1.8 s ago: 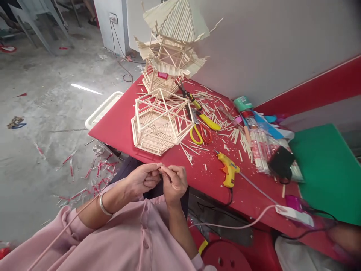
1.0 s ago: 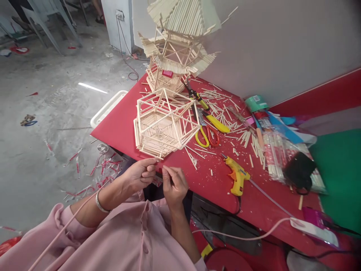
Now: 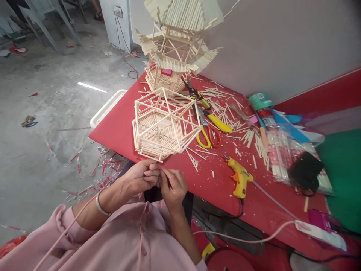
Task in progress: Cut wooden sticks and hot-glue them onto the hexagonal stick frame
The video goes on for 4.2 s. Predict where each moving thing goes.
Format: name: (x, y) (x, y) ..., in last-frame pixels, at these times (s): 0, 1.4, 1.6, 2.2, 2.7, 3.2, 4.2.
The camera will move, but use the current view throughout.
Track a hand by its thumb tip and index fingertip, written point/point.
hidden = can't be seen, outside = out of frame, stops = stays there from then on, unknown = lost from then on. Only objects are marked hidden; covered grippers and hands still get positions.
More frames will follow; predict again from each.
small wooden stick piece: (160, 167) (198, 161) (199, 162) (192, 164) (189, 179) (160, 170) (160, 165)
left hand: (157, 166)/(148, 165) (196, 159)/(193, 157) (193, 160)/(193, 157) (199, 164)/(190, 164) (191, 176)/(187, 182) (162, 167)/(155, 179) (158, 167)/(151, 165)
right hand: (164, 173)/(160, 169) (264, 166)/(257, 165) (258, 162)/(257, 161) (239, 150)/(235, 147) (197, 181)/(197, 178) (164, 174)/(160, 170) (164, 171)/(161, 167)

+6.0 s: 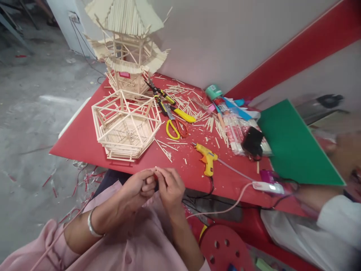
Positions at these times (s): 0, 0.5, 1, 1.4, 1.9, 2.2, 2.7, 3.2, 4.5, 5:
short wooden stick: hidden hidden hidden (174, 136) (153, 175) (144, 177) (135, 176) (131, 168) (131, 164) (131, 162)
small wooden stick piece: (155, 171) (156, 163) (159, 157) (161, 159) hidden hidden hidden hidden hidden hidden
left hand: (156, 171)/(149, 177) (158, 162)/(157, 163) (162, 157)/(160, 159) (163, 158)/(161, 161) (152, 177)/(152, 181) (145, 180)/(145, 182) (137, 179)/(136, 180) (131, 167)/(130, 171) (131, 162)/(126, 171) (131, 163)/(121, 172)
right hand: (159, 173)/(155, 169) (184, 143)/(182, 140) (170, 137)/(168, 137) (175, 138)/(171, 135) (152, 169)/(153, 172) (144, 171)/(143, 174) (138, 168)/(135, 174) (133, 184)/(132, 174) (131, 172)/(128, 168) (131, 171)/(128, 167)

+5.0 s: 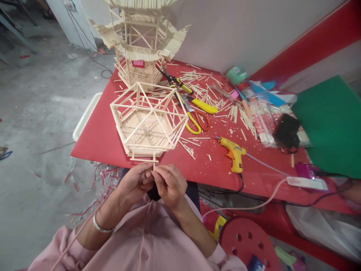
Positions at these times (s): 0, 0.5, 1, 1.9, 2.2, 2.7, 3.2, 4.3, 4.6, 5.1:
black and yellow pruning shears: (175, 83) (175, 83) (175, 83) (175, 83) (175, 83) (175, 83) (175, 84) (229, 185) (228, 202) (217, 193)
short wooden stick: (154, 163) (154, 164) (154, 163) (155, 165) (167, 181) (184, 172) (192, 171) (193, 173) (200, 181) (202, 183)
left hand: (153, 163)/(145, 174) (154, 163)/(147, 174) (154, 163)/(146, 174) (156, 168)/(147, 178) (169, 184)/(161, 193) (188, 177)/(184, 178) (199, 174)/(193, 181) (202, 176)/(196, 177) (207, 191)/(201, 187) (204, 195)/(199, 189)
right hand: (156, 173)/(153, 169) (157, 173)/(153, 168) (157, 172)/(154, 168) (157, 178)/(153, 174) (192, 180)/(188, 175) (194, 111)/(197, 110) (172, 102)/(184, 84) (226, 196)/(226, 167) (221, 207)/(226, 176) (217, 197)/(217, 172)

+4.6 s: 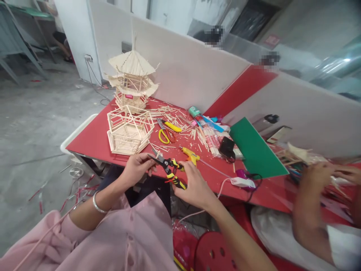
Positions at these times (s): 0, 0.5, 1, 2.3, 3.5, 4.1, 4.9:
black and yellow pruning shears: (170, 169) (168, 168) (169, 170) (170, 181) (173, 163) (169, 158) (169, 158)
short wooden stick: (156, 157) (157, 158) (160, 161) (156, 162) (149, 161) (145, 162) (153, 159)
left hand: (158, 160)/(158, 163) (157, 164)/(157, 165) (157, 166)/(157, 170) (155, 164)/(151, 172) (150, 160)/(149, 169) (142, 163)/(145, 166) (154, 159)/(156, 158)
right hand: (173, 183)/(177, 162) (174, 181)/(173, 162) (173, 183)/(172, 167) (175, 194)/(170, 188) (172, 170)/(182, 164) (147, 158)/(146, 163) (168, 138)/(169, 133)

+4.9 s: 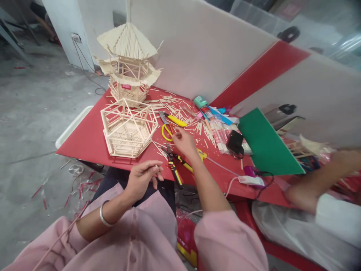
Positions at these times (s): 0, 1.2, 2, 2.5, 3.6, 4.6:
scissors with yellow and red loop handles: (167, 128) (175, 183) (184, 169) (166, 126) (170, 187) (174, 129)
short wooden stick: (157, 166) (153, 167) (160, 170) (142, 169) hidden (144, 172)
left hand: (159, 167)/(160, 164) (157, 167)/(160, 168) (163, 172)/(160, 173) (141, 164)/(139, 168) (151, 174)/(148, 172) (143, 167)/(141, 171)
right hand: (173, 137)/(173, 131) (167, 186)/(168, 168) (176, 167)/(179, 159) (163, 126)/(167, 124) (165, 186)/(168, 174) (173, 130)/(176, 126)

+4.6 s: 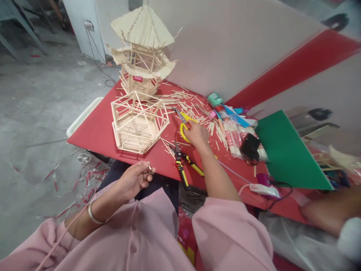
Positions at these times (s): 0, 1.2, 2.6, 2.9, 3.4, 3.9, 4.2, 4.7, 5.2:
yellow hot glue gun: hidden (207, 155) hidden (203, 179) (179, 175) (178, 173) (178, 174) (179, 174) (182, 180)
short wooden stick: (151, 168) (139, 158) (139, 157) (143, 163) (147, 169) (145, 168) (145, 169) (145, 169) (148, 168)
left hand: (150, 163)/(148, 167) (140, 156)/(135, 154) (140, 157)/(136, 155) (145, 164)/(143, 168) (145, 173)/(147, 172) (143, 171)/(145, 170) (144, 172)/(145, 170) (144, 172)/(145, 169) (151, 168)/(144, 175)
right hand: (184, 127)/(188, 123) (208, 167)/(212, 171) unknown

